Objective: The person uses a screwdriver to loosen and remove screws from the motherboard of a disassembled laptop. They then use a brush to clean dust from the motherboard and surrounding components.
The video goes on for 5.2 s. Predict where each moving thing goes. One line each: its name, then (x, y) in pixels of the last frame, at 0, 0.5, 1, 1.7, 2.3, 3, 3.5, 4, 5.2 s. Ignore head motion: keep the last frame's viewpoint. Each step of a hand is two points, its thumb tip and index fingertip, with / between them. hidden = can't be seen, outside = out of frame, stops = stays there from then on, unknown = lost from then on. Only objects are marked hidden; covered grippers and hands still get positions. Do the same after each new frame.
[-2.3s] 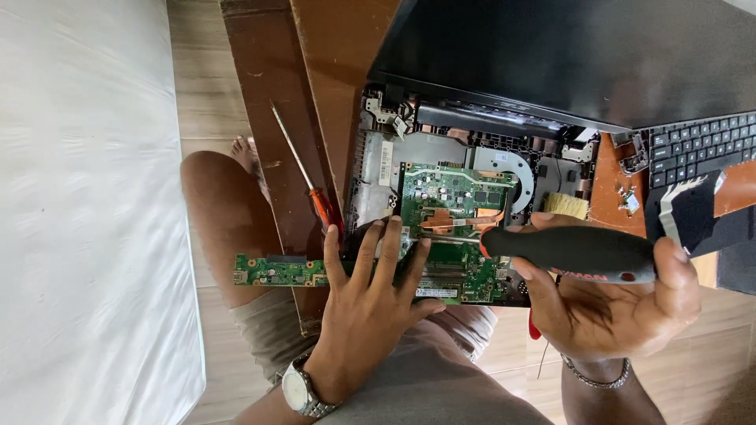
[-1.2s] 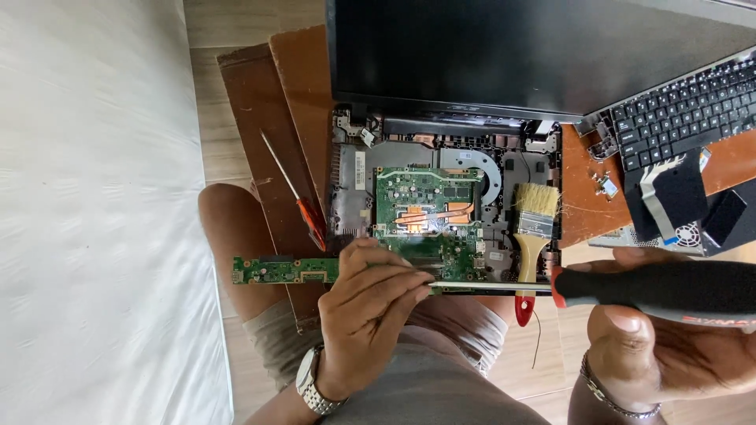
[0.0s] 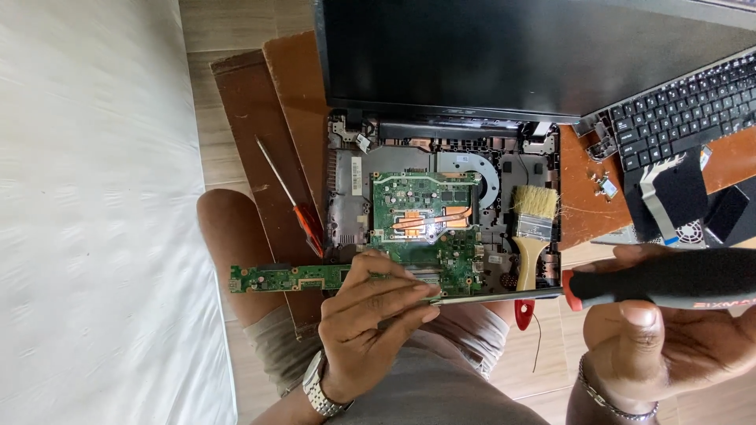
large black and red screwdriver: (632, 283) (536, 241) (501, 233) (491, 231) (480, 238) (480, 242) (481, 241) (483, 234) (484, 223)
left hand: (436, 309)/(427, 289) (437, 301)/(403, 248) (446, 312)/(399, 244) (446, 312)/(402, 247) (448, 315)/(399, 248) (446, 317)/(398, 248) (446, 307)/(396, 252) (446, 307)/(398, 242) (446, 309)/(400, 246)
right hand: (638, 293)/(721, 251) (536, 253)/(650, 230) (491, 242)/(588, 207) (479, 240)/(582, 203) (498, 290)/(515, 250) (570, 227)/(472, 228) (574, 217)/(471, 232) (492, 257)/(493, 270) (467, 241)/(558, 201)

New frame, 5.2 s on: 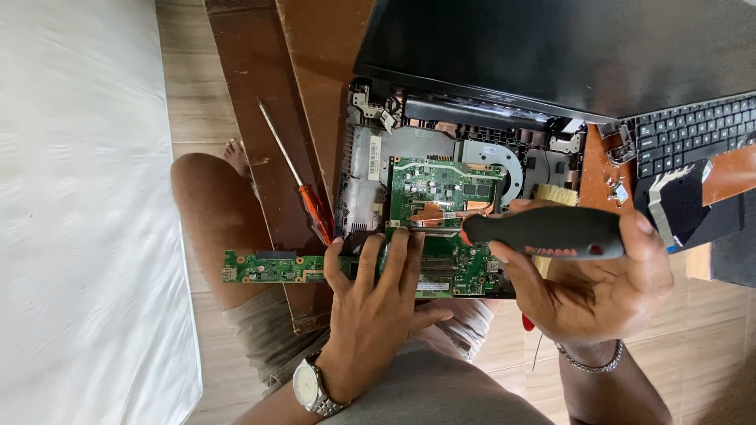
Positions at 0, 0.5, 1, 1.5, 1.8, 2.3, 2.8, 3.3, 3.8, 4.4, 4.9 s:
large black and red screwdriver: (528, 230) (524, 225) (507, 250) (493, 253) (483, 246) (486, 243) (486, 245) (486, 248) (477, 228) (477, 240) (483, 241)
right hand: (498, 245)/(630, 220) (539, 251)/(625, 207) (536, 277)/(595, 259) (527, 278)/(569, 239) (525, 290)/(565, 227) (515, 280)/(577, 214) (519, 265)/(561, 216) (503, 279)/(568, 215) (511, 280)/(554, 191) (520, 281)/(547, 209) (478, 277)/(536, 222)

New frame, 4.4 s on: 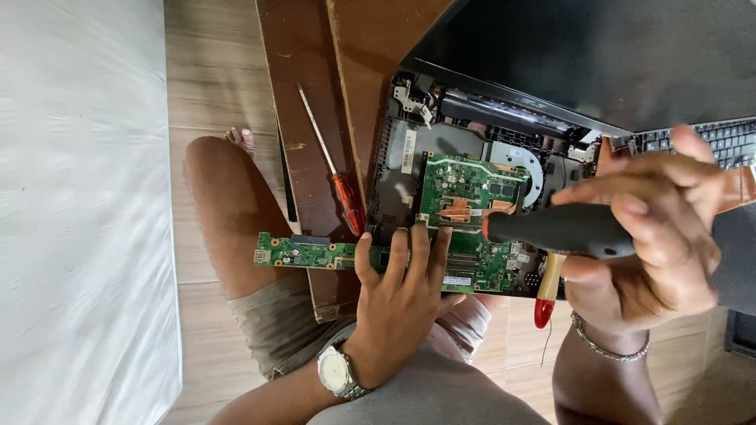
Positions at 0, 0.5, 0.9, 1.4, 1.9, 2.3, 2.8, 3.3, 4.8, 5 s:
large black and red screwdriver: (546, 228) (546, 229) (653, 281) (661, 336) (678, 322) (672, 310) (673, 312) (669, 334) hidden (608, 287)
left hand: (468, 297)/(441, 230) (467, 295)/(439, 229) (465, 294)/(446, 227) (512, 305)/(493, 252) (626, 246)/(636, 231) (623, 214)/(647, 213) (637, 224)/(647, 219) (653, 237)/(651, 236) (586, 244)/(572, 242) (561, 243)/(573, 234)
right hand: (586, 268)/(626, 199) (534, 265)/(608, 212) (665, 300)/(680, 260) (741, 347)/(690, 327) (712, 321)/(664, 318) (682, 303)/(657, 305) (683, 306)/(663, 305) (691, 328)/(665, 324) unknown

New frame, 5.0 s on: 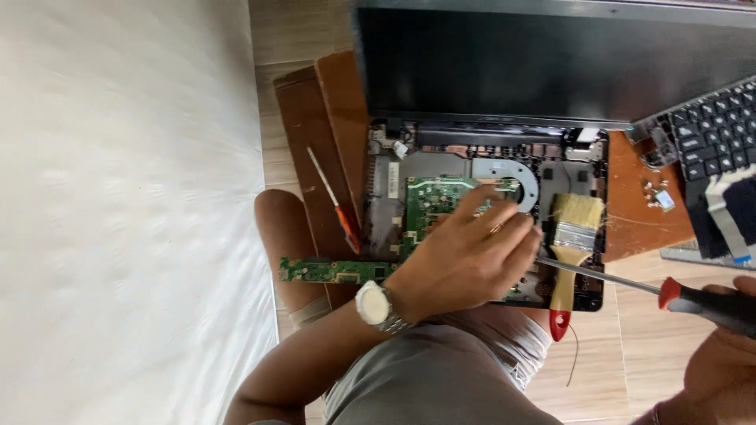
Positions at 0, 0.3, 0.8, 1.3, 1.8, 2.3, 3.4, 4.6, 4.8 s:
large black and red screwdriver: (676, 296) (677, 336) (647, 334) (657, 333) (669, 350) (662, 358) (663, 350) (679, 324) (689, 330)
tiny screw: hidden hidden hidden (497, 282) (498, 296) (496, 314) (495, 306) (515, 307) (488, 321)
left hand: (529, 242)/(533, 231) (395, 225)/(390, 223) (434, 286)/(431, 274) (494, 289)/(491, 269) (492, 299)/(487, 289) (490, 326)/(482, 311) (491, 312)/(487, 302) (514, 316)/(504, 300) (509, 308)/(500, 295)
right hand: outside/(751, 292) (745, 327)/(749, 326) (750, 357)/(718, 297) outside/(737, 305) outside/(751, 316) outside/(746, 325) outside/(735, 313) outside outside

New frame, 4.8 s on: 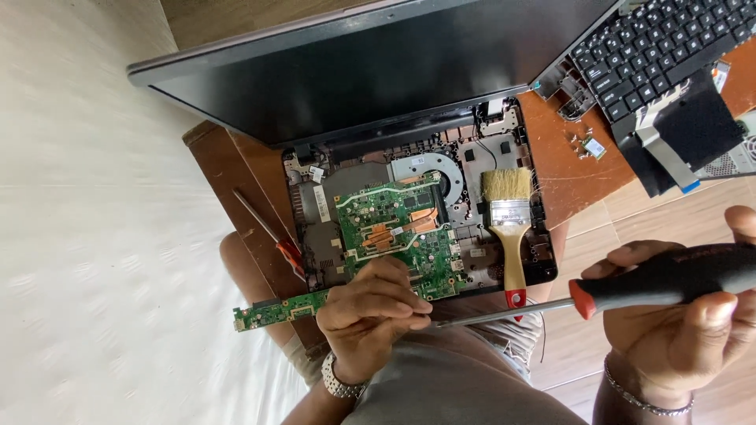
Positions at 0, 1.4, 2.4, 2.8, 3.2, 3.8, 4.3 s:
large black and red screwdriver: (626, 289) (619, 314) (622, 315) (622, 312) (621, 312) (619, 280) (536, 229)
tiny screw: (438, 325) (426, 309) (424, 313) (424, 311) (424, 312) (440, 272) (407, 222)
left hand: (428, 321)/(412, 312) (428, 315)/(407, 311) (427, 318)/(410, 315) (428, 318)/(408, 314) (425, 320)/(407, 314) (413, 273)/(389, 241) (440, 300)/(397, 219)
right hand: (718, 303)/(733, 219) (633, 330)/(623, 314) (640, 331)/(636, 302) (646, 331)/(625, 293) (638, 326)/(635, 303) (638, 291)/(619, 272) (526, 230)/(537, 199)

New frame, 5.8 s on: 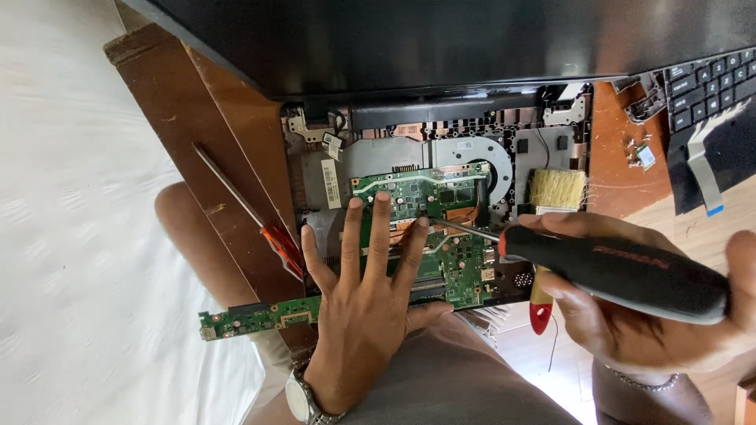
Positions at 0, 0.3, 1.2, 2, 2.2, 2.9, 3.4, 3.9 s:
large black and red screwdriver: (579, 262) (533, 252) (527, 252) (557, 315) (560, 321) (552, 292) (548, 290) (557, 313)
right hand: (529, 294)/(534, 229) (504, 278)/(564, 230) (471, 276)/(575, 219) (507, 326)/(618, 323) (507, 326)/(627, 334) (505, 305)/(622, 271) (499, 300)/(619, 272) (552, 337)/(601, 300)

